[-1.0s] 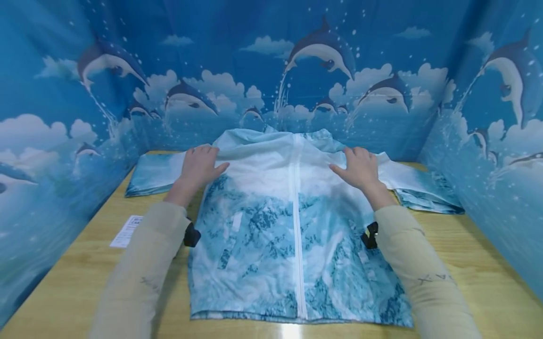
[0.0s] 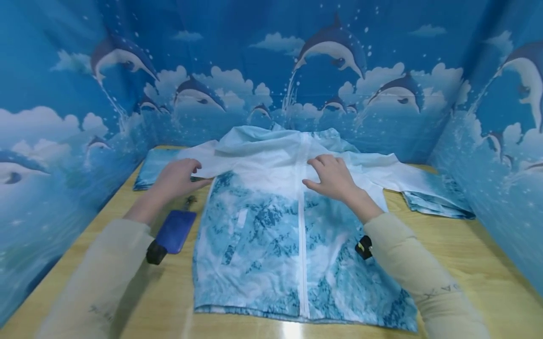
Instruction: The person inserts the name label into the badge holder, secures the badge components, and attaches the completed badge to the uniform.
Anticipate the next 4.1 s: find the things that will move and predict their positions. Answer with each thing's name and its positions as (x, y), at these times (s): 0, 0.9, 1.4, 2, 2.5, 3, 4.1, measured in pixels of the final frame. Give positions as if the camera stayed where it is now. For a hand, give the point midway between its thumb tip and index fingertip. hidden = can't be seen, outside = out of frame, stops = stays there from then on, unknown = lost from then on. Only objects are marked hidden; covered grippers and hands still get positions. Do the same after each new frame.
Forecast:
left hand: (204, 177) (183, 197) (178, 207) (179, 212) (178, 218) (177, 221) (175, 224)
right hand: (306, 172) (291, 178) (280, 181) (268, 185) (254, 189) (246, 192) (234, 198)

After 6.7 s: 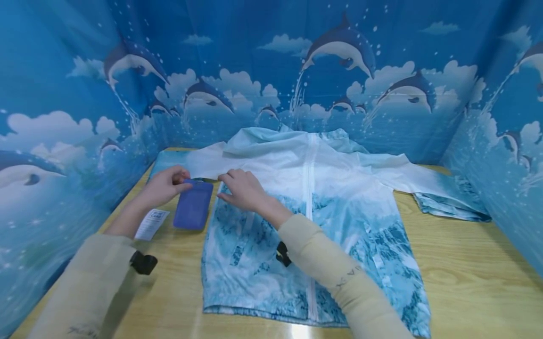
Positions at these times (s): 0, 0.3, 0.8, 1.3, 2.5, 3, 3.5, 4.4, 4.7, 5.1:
blue badge holder with metal clip: (193, 205) (200, 202) (208, 198) (215, 197) (242, 187) (259, 185) (275, 184) (297, 184) (300, 184) (304, 184)
left hand: (190, 181) (196, 178) (203, 175) (210, 176) (238, 170) (254, 172) (271, 169) (292, 166) (295, 165) (298, 164)
right hand: (217, 189) (216, 186) (221, 183) (227, 183) (253, 174) (269, 174) (283, 170) (306, 167) (308, 165) (311, 167)

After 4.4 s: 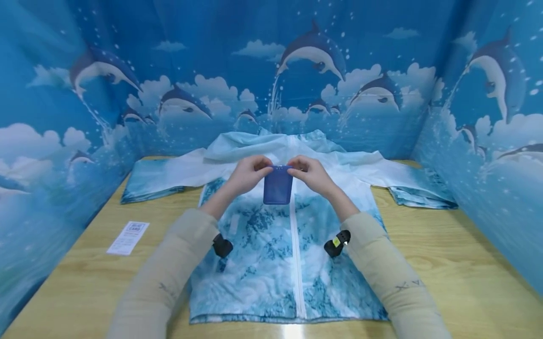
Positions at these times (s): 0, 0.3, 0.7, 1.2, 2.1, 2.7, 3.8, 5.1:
blue badge holder with metal clip: (278, 186) (281, 185) (285, 185) (290, 182) (291, 182) (289, 181) (280, 182) (281, 183)
left hand: (273, 167) (275, 166) (278, 166) (285, 166) (291, 164) (289, 162) (286, 167) (282, 165)
right hand: (286, 168) (288, 166) (291, 168) (295, 165) (297, 166) (293, 162) stops

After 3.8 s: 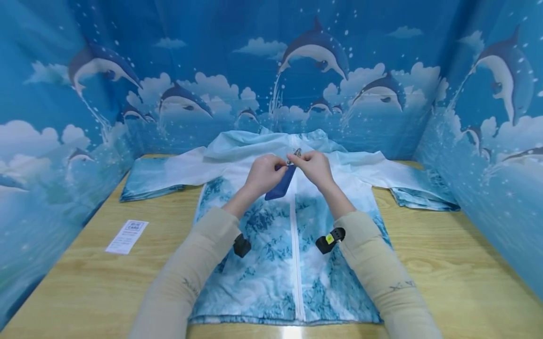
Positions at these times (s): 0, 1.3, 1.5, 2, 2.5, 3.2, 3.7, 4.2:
right hand: (297, 163) (293, 162) (290, 163) (286, 164) (283, 166) (285, 160) stops

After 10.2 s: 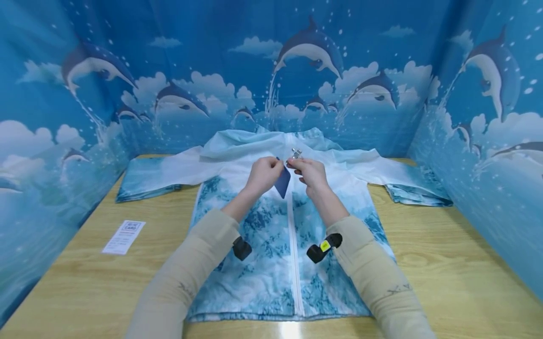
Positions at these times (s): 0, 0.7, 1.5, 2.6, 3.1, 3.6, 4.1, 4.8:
left hand: (280, 168) (279, 165) (277, 164) (279, 161) (281, 162) (280, 161) (268, 157) (253, 167)

